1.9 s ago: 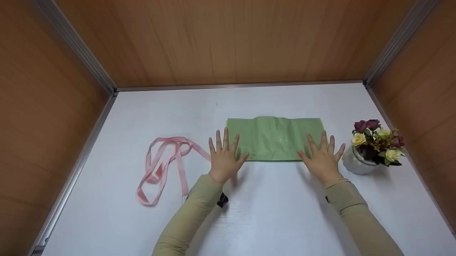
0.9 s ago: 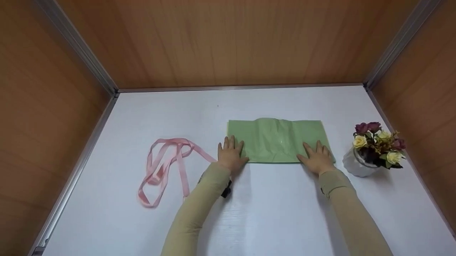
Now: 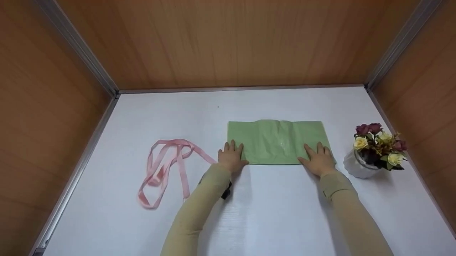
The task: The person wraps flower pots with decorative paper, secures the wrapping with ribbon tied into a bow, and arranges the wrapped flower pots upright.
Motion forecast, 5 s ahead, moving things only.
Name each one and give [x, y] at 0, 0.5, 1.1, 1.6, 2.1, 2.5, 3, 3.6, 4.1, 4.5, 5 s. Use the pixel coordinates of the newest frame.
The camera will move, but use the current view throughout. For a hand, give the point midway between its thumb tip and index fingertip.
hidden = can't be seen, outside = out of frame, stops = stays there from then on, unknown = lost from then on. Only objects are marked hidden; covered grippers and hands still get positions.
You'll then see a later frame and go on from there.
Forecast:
green and tan wrapping paper: [278, 142] [278, 143] [279, 146] [285, 155] [287, 154] [284, 153] [284, 157] [282, 159] [285, 161] [292, 167] [295, 168]
left hand: [242, 153] [241, 154] [240, 156] [240, 157] [240, 150] [251, 155] [257, 160] [261, 161] [264, 162] [268, 164] [271, 172]
right hand: [299, 151] [300, 152] [298, 156] [290, 170] [288, 170] [287, 169] [280, 174] [290, 167] [293, 171] [298, 178] [294, 177]

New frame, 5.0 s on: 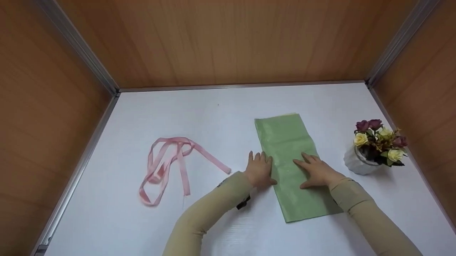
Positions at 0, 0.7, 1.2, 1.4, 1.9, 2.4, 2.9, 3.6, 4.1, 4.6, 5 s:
green and tan wrapping paper: [295, 164] [314, 168] [317, 168] [316, 168] [316, 168] [316, 168] [317, 168] [317, 167] [320, 166] stops
left hand: [271, 169] [289, 174] stops
right hand: [294, 174] [312, 177] [313, 176] [316, 165] [316, 154] [315, 153] [320, 150] [328, 147] [334, 136] [331, 143] [328, 141]

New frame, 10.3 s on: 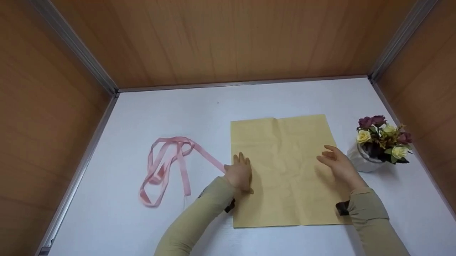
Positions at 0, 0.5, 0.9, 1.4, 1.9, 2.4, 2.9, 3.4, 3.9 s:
white flower pot with roses: [377, 146] [377, 146] [377, 146] [376, 146] [377, 146] [376, 145] [369, 136] [342, 132] [314, 136]
right hand: [318, 151] [355, 157] [370, 157] [370, 150] [368, 148] [369, 145] [364, 135] [338, 133] [310, 137]

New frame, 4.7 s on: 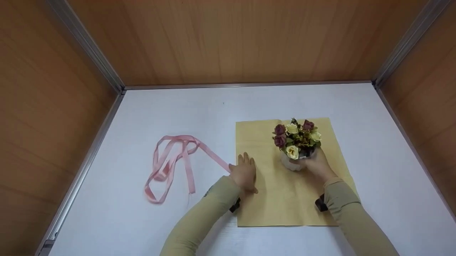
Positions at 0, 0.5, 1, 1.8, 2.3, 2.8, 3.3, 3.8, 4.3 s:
right hand: [293, 148] [293, 149] [294, 152] [302, 171] [275, 166] [279, 154] stops

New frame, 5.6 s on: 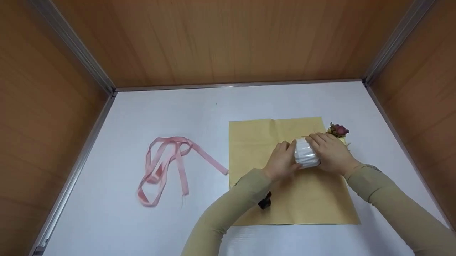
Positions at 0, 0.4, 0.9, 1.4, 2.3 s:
left hand: [296, 153] [300, 152] [304, 152] [306, 150] [278, 149]
right hand: [308, 150] [312, 151] [314, 152] [310, 149] [305, 139]

